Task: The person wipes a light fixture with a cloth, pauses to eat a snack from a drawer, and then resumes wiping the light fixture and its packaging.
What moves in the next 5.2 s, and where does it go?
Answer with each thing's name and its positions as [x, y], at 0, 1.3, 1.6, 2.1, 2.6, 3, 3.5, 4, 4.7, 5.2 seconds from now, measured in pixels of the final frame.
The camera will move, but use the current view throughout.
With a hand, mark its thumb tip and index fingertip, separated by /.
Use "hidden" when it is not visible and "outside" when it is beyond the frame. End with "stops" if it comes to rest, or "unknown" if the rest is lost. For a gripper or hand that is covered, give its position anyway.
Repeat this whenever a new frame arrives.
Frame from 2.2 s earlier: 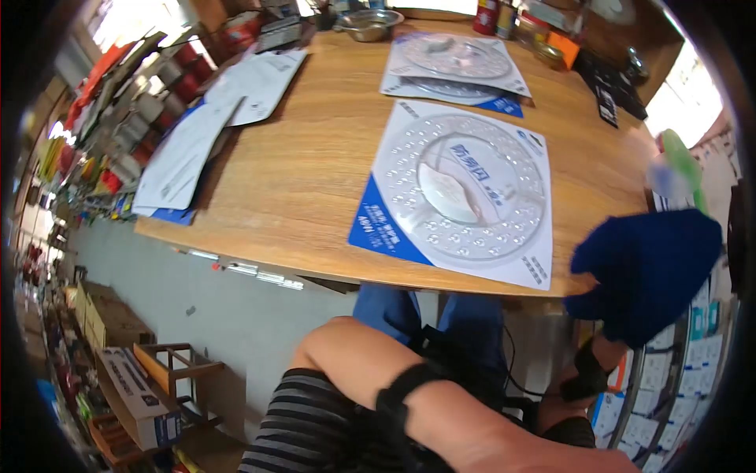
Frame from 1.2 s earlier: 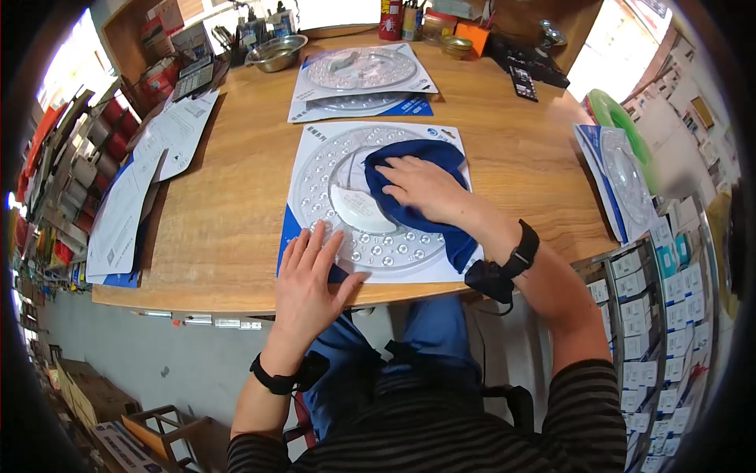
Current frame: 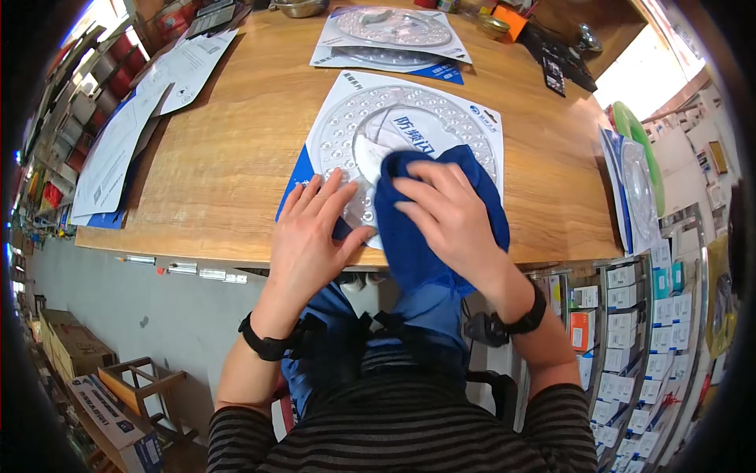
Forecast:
blue cleaning cloth: [437, 219] [491, 190] [441, 203] [448, 216] [528, 201] [525, 157] [532, 216] [526, 253] [498, 83] [401, 105]
round LED light panel in white and blue blister pack: [399, 160] [403, 163] [412, 157] [420, 158] [426, 162] [418, 164] [419, 163] [420, 166] [395, 163] [375, 159]
left hand: [367, 231]/[352, 185] [365, 231]/[351, 185] [354, 226]/[354, 186] [343, 220]/[355, 185] [342, 219]/[355, 190] [340, 220]/[353, 190] [342, 219]/[352, 188] [472, 290]/[500, 232] [347, 163]/[348, 151] [336, 145]/[344, 100]
right hand: [404, 209]/[403, 185] [470, 230]/[473, 208] [401, 259]/[387, 230] [390, 280]/[386, 256] [498, 231]/[506, 213] [499, 151]/[495, 134] [500, 237]/[499, 216] [540, 216]/[532, 199] [520, 40]/[511, 33] [400, 116]/[393, 91]

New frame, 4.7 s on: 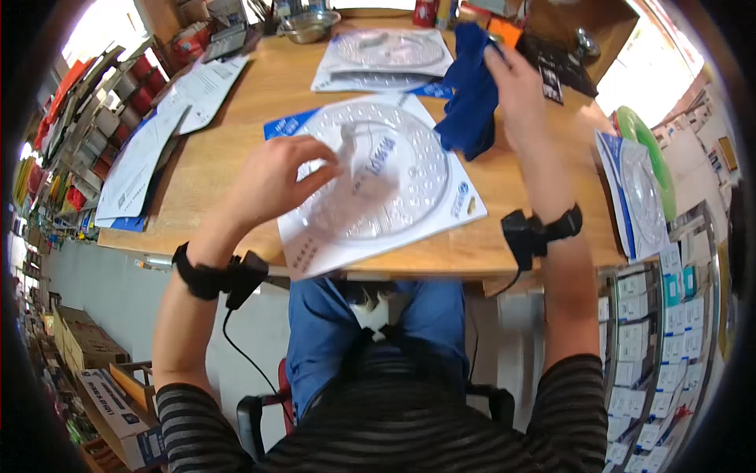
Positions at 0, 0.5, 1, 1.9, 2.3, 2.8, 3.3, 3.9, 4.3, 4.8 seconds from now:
blue cleaning cloth: [469, 95] [385, 124] [382, 132] [420, 141] [419, 127] [407, 131] [397, 116] [381, 134] [378, 132] [403, 126]
left hand: [329, 177]/[331, 166] [328, 162]/[336, 122] [329, 171]/[334, 123] [342, 163]/[373, 154] [328, 172]/[339, 121] [328, 176]/[340, 122] stops
right hand: [483, 49]/[479, 44] [384, 133]/[378, 111] [378, 165]/[372, 162] [415, 130]/[410, 128] [402, 169]/[386, 163] [386, 177]/[363, 176] [393, 133]/[373, 125] [361, 195]/[351, 196] [381, 198]/[375, 200] [462, 106]/[455, 103]

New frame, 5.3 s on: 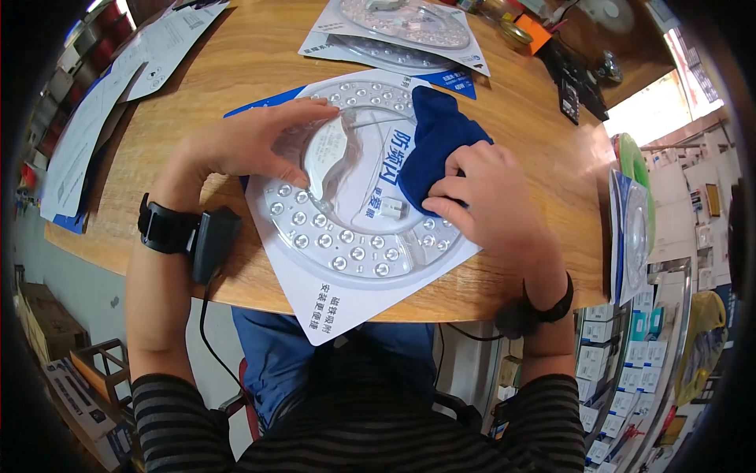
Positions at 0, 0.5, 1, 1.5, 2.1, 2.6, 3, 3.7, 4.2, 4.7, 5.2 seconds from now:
blue cleaning cloth: [439, 144] [445, 148] [426, 155] [416, 156] [420, 118] [564, 167] [432, 156] [499, 240] [519, 255] [527, 229] [550, 229]
round LED light panel in white and blue blister pack: [364, 187] [367, 183] [359, 187] [358, 183] [366, 184] [365, 183] [365, 185] [368, 185] [403, 205] [416, 214] [469, 134]
left hand: [301, 190]/[332, 110] [301, 192]/[330, 110] [297, 186]/[329, 109] [299, 189]/[330, 109] [298, 192]/[333, 112] [298, 191]/[332, 114] [299, 191]/[333, 114] [294, 190]/[334, 112] [324, 367]/[390, 297] [330, 343]/[374, 306] unknown
right hand: [429, 211]/[443, 198] [421, 245]/[425, 231] [351, 238]/[347, 226] [425, 235]/[427, 222] [436, 160]/[439, 153] [624, 107]/[603, 92] [434, 171]/[425, 128] [485, 265]/[484, 226] [527, 252]/[524, 208] [543, 201]/[545, 182] [576, 206]/[576, 192]

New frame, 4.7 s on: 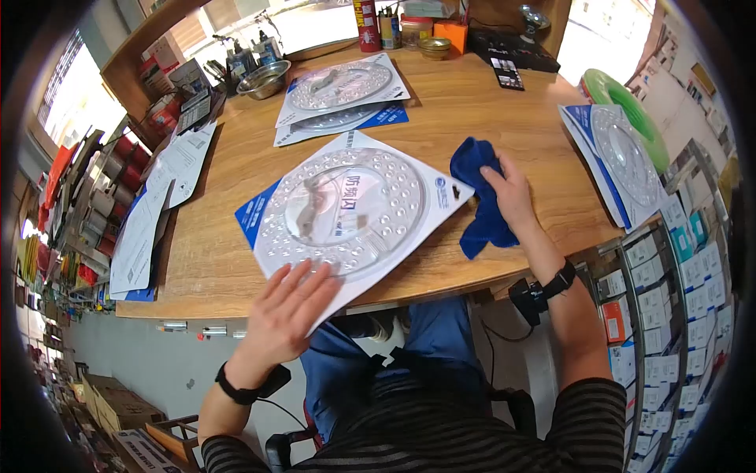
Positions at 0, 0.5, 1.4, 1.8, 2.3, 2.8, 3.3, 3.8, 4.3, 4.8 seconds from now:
blue cleaning cloth: [483, 199] [498, 188] [509, 187] [513, 187] [510, 189] [510, 190] [478, 172] [298, 257] [332, 248] [370, 278]
round LED light panel in white and blue blister pack: [345, 215] [322, 156] [364, 206] [365, 213] [359, 214] [351, 216] [347, 215] [363, 207] [369, 207] [382, 199]
left hand: [315, 314]/[333, 279] [116, 227]/[130, 194] [251, 224]/[266, 214] [241, 240]/[272, 224] [273, 244]/[279, 225] [273, 247]/[277, 225] [293, 260]/[286, 226] [297, 256]/[296, 234] [292, 258]/[296, 228] [278, 239]/[295, 225]
right hand: [481, 169]/[480, 153] [508, 156]/[506, 145] [528, 151]/[522, 143] [532, 150]/[524, 145] [528, 149]/[514, 147] [524, 149]/[508, 147] [470, 135]/[476, 110] [268, 261]/[254, 253] [294, 249]/[282, 242] [367, 307]/[348, 311]

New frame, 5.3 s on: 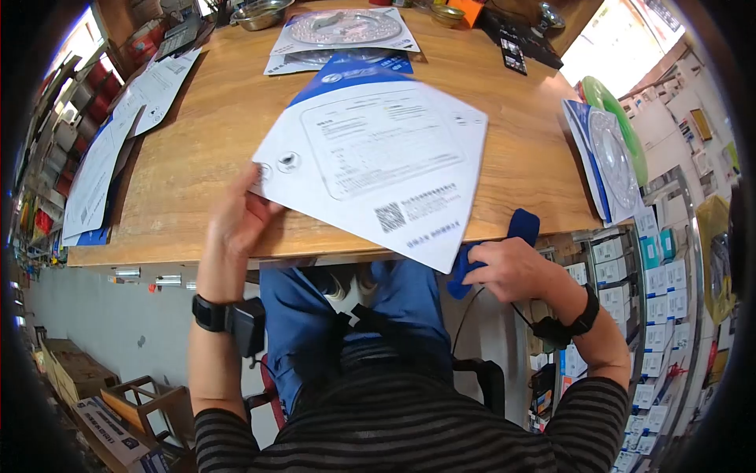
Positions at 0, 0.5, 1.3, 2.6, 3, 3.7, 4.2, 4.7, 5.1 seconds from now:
blue cleaning cloth: [490, 253] [419, 243] [480, 203] [481, 213] [493, 161] [432, 122] [387, 144] [350, 129] [446, 118]
round LED light panel in white and blue blister pack: [380, 156] [362, 150] [312, 159] [348, 168] [348, 154] [354, 136] [352, 135] [354, 131] [350, 128]
left hand: [252, 165]/[270, 161] [331, 225]/[353, 229] [263, 239]/[278, 231] [249, 188]/[257, 180] [261, 114]/[262, 128] [280, 133]/[280, 136] [281, 130]/[288, 130] stops
right hand: [487, 283]/[469, 285] [424, 257]/[406, 242] [464, 161]/[461, 151] [462, 170]/[458, 159] [466, 125]/[459, 114] [408, 100]/[405, 93] [355, 123]/[341, 116] [321, 138]/[311, 132] [420, 88]/[412, 80]

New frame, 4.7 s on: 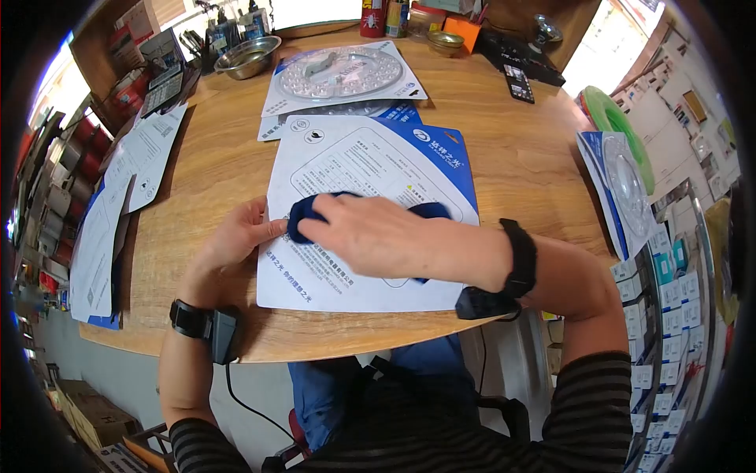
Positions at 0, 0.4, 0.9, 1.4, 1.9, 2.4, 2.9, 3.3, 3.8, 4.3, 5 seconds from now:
blue cleaning cloth: [366, 219] [462, 177] [459, 268] [497, 218] [378, 183] [482, 187] [481, 298] [506, 266] [437, 193] [424, 175] [480, 210]
round LED light panel in white and blue blister pack: [369, 213] [364, 211] [371, 217] [375, 223] [373, 224] [380, 223] [382, 230] [376, 229] [380, 229] [376, 229] [391, 244]
left hand: [290, 223]/[296, 211] [291, 222]/[299, 210] [289, 220]/[292, 204] [290, 219]/[291, 198] [290, 221]/[292, 200] [292, 222]/[298, 201] [292, 221]/[296, 203] [294, 225]/[299, 204] [297, 221]/[302, 196] [294, 221]/[300, 200] [240, 275]/[265, 253]
right hand: [336, 234]/[323, 225] [432, 145]/[422, 133] [439, 272]/[419, 249] [480, 181]/[475, 167] [337, 171]/[323, 160] [468, 164]/[459, 153] [473, 315]/[451, 305] [505, 247]/[497, 219] [394, 162]/[384, 141] [403, 140]/[382, 132] [475, 180]/[464, 161]

